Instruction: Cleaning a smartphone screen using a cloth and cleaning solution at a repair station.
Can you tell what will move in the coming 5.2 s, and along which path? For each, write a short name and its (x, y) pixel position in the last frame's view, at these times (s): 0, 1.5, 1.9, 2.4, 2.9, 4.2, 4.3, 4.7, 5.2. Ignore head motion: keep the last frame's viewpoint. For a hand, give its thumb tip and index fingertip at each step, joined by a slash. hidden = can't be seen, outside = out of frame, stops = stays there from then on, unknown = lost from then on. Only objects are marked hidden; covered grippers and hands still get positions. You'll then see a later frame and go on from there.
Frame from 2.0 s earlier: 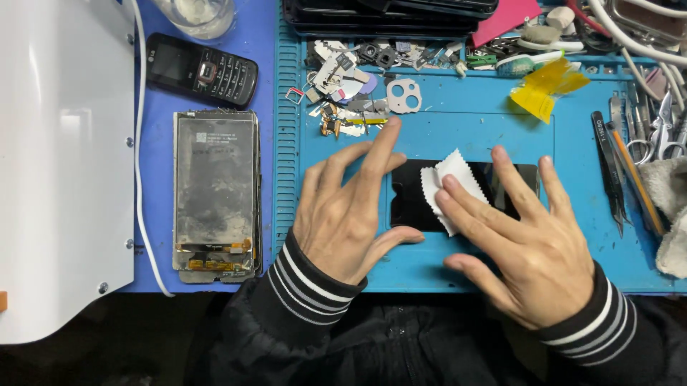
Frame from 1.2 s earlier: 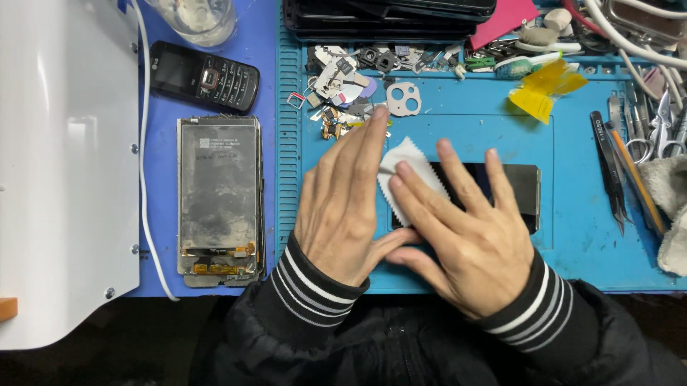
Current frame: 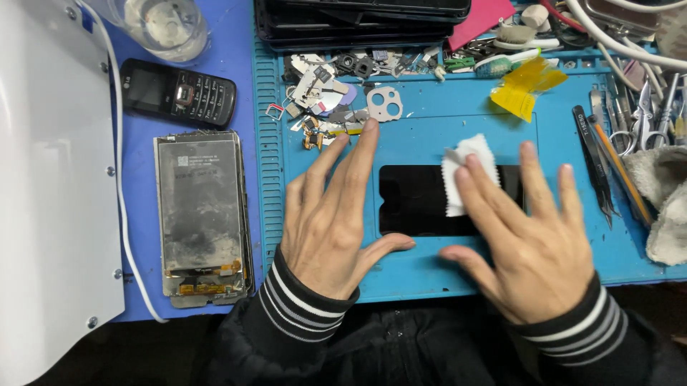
white cleaning cloth: (469, 175) (516, 188) (531, 168) (528, 200) (518, 207) (524, 192) (524, 186) (438, 203) (464, 205)
black smartphone screen panel: (452, 199) (452, 199) (452, 199) (452, 199) (452, 199) (452, 199) (452, 199) (460, 189) (462, 185)
left hand: (410, 248)/(372, 133) (414, 239)/(388, 147) (416, 239)/(389, 146) (417, 238)/(389, 145) (416, 239)/(386, 142) (383, 234)/(392, 150) (386, 234)/(387, 150) (388, 234)/(380, 152) (391, 229)/(382, 149)
right hand: (440, 249)/(461, 169) (477, 247)/(504, 179) (483, 235)/(522, 168) (482, 248)/(521, 188) (471, 269)/(505, 200) (474, 257)/(518, 190) (473, 253)/(518, 184) (407, 281)/(435, 212) (437, 279)/(464, 208)

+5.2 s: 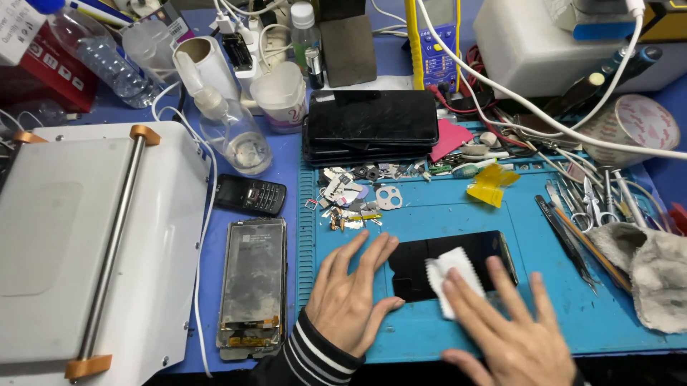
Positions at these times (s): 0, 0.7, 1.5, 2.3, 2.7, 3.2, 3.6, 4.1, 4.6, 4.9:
white cleaning cloth: (454, 282) (459, 273) (493, 278) (507, 287) (468, 280) (464, 264) (443, 268) (404, 286) (422, 296) (415, 285)
left hand: (397, 300)/(385, 237) (397, 306)/(392, 246) (395, 308)/(387, 246) (397, 309)/(388, 243) (397, 311)/(389, 243) (396, 314)/(386, 240) (411, 330)/(381, 239) (410, 332)/(376, 238) (417, 335)/(375, 237) (432, 366)/(381, 241)
right hand: (444, 352)/(452, 283) (435, 338)/(450, 274) (464, 332)/(482, 274) (485, 347)/(496, 284) (454, 345)/(463, 277) (437, 325)/(450, 262) (417, 340)/(429, 269) (396, 369)/(397, 289) (427, 380)/(420, 301) (412, 372)/(411, 291)

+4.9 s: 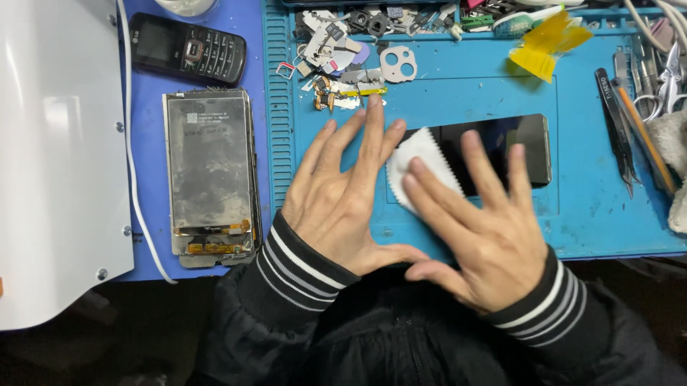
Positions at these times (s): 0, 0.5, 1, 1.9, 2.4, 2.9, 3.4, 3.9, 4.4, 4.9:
white cleaning cloth: (423, 172) (420, 179) (411, 185) (458, 161) (436, 154) (418, 141) (422, 132) (439, 133) (490, 119) (499, 109)
left hand: (430, 262)/(386, 107) (434, 271)/(381, 106) (425, 268)/(389, 107) (413, 202)/(394, 112) (407, 205)/(392, 114) (412, 208)/(373, 96) (424, 206)/(376, 98) (413, 205)/(378, 100) stops
right hand: (408, 272)/(416, 178) (418, 277)/(415, 190) (410, 294)/(410, 191) (428, 259)/(451, 166) (396, 245)/(428, 152) (382, 230)/(413, 135) (388, 218)/(421, 125) (404, 214)/(434, 125) (449, 194)/(483, 113) (443, 190)/(484, 106)

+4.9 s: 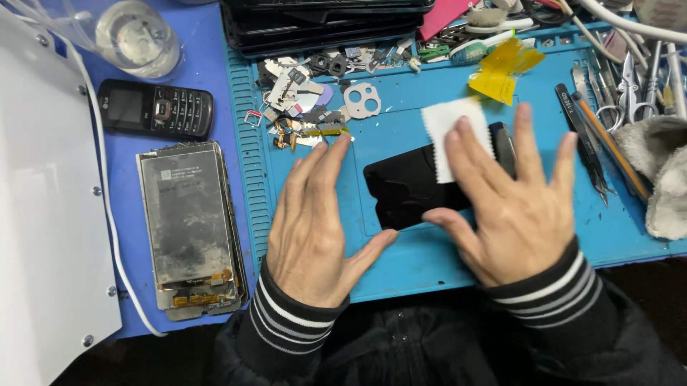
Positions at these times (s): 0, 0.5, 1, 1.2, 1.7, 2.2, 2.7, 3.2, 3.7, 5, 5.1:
white cleaning cloth: (456, 139) (497, 133) (450, 165) (507, 149) (539, 172) (460, 201) (473, 197) (647, 98) (526, 173) (530, 183) (522, 186)
black smartphone screen panel: (440, 177) (441, 174) (453, 173) (452, 179) (454, 175) (460, 173) (469, 176) (480, 196) (473, 199) (480, 227) (459, 230)
left hand: (390, 235)/(343, 145) (389, 231)/(342, 140) (394, 231)/(344, 141) (397, 231)/(347, 141) (399, 230)/(349, 140) (400, 230)/(353, 142) (393, 233)/(393, 159) (385, 244)/(411, 183) (387, 241)/(418, 194) (376, 264)/(367, 218) (369, 276)/(363, 259)
right hand: (416, 220)/(443, 137) (452, 207)/(485, 127) (420, 249)/(451, 157) (453, 236)/(488, 148) (476, 258)/(515, 173) (430, 273)/(450, 201) (504, 219)/(506, 198) (627, 160)/(657, 124) (526, 214)/(515, 171) (559, 195)/(568, 181) (544, 196)/(564, 179)

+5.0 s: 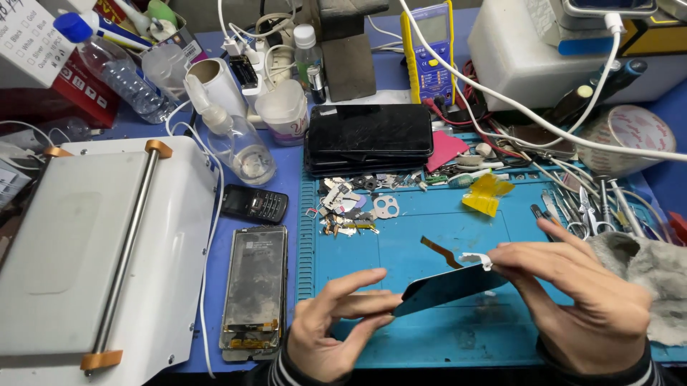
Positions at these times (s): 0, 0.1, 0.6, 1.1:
white cleaning cloth: (480, 261) (474, 262) (454, 270) (447, 235)
black smartphone screen panel: (451, 287) (434, 284) (445, 270) (443, 265)
left hand: (386, 317)/(378, 272) (379, 314)/(372, 288) (421, 302)/(430, 281) (420, 300)/(434, 275)
right hand: (503, 271)/(498, 257) (491, 270)/(494, 256) (465, 285)/(468, 265) (466, 261)/(475, 240)

